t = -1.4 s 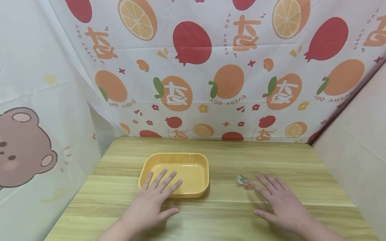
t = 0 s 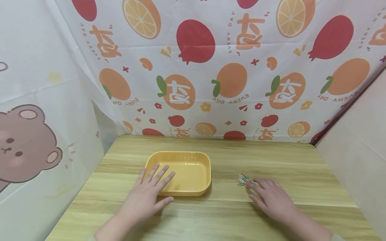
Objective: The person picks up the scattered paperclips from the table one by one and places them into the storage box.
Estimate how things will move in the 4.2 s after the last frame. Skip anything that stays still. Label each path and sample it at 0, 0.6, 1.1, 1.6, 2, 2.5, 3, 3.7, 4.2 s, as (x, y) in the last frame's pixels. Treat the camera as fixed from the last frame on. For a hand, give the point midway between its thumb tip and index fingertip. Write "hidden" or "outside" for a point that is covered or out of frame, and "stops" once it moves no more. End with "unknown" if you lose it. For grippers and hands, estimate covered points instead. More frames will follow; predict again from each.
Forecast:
left hand: (163, 187) (161, 184) (161, 181) (160, 179) unknown
right hand: (238, 190) (235, 190) (234, 188) stops

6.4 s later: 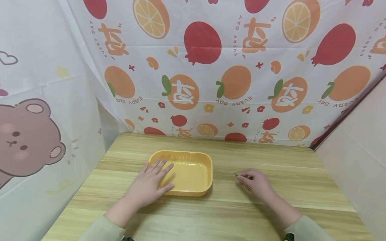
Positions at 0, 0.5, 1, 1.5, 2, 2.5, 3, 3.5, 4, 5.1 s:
green paperclip: (236, 175) (229, 171) (216, 164) (199, 159) (188, 161) (181, 168) (183, 175) (183, 178) stops
right hand: (228, 178) (220, 174) (207, 166) (189, 161) (179, 164) (172, 172) (174, 177) (174, 179) (171, 174) (192, 158)

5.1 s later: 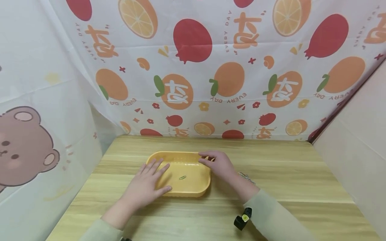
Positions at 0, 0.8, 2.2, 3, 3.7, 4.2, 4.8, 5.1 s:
right hand: (188, 158) (228, 171) (243, 182) (243, 184) (244, 184) (245, 183) (246, 180) (247, 178)

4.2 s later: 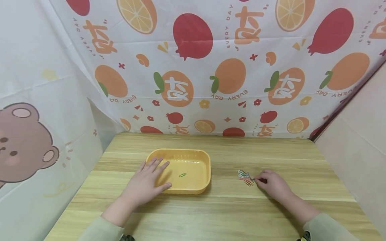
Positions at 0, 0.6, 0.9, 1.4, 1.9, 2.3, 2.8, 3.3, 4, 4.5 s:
blue paperclip: (253, 179) (255, 176) (256, 174) (254, 172) (243, 165) (232, 160) (216, 159) (196, 158) (184, 157) (181, 165)
right hand: (245, 182) (247, 178) (247, 177) (245, 174) (235, 166) (224, 163) (206, 161) (186, 159) (175, 160) (172, 168)

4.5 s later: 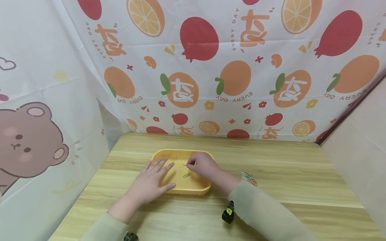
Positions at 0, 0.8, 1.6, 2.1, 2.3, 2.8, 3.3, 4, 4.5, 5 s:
blue paperclip: (185, 165) (189, 172) stops
right hand: (177, 168) (185, 172) (181, 172) (176, 167) (177, 163) (193, 154) (218, 160) (240, 171) (242, 175) (238, 175)

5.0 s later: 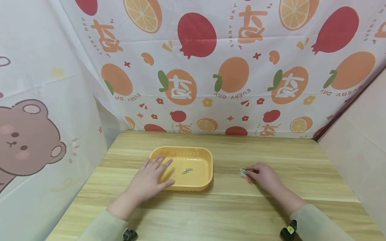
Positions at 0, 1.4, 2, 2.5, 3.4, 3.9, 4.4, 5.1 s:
pale paperclip: hidden (241, 169) (240, 168) (241, 166) (231, 159) (213, 155) (191, 155) (183, 165)
right hand: (236, 172) (232, 172) (233, 172) (233, 168) (221, 161) (203, 156) (182, 157) (172, 167)

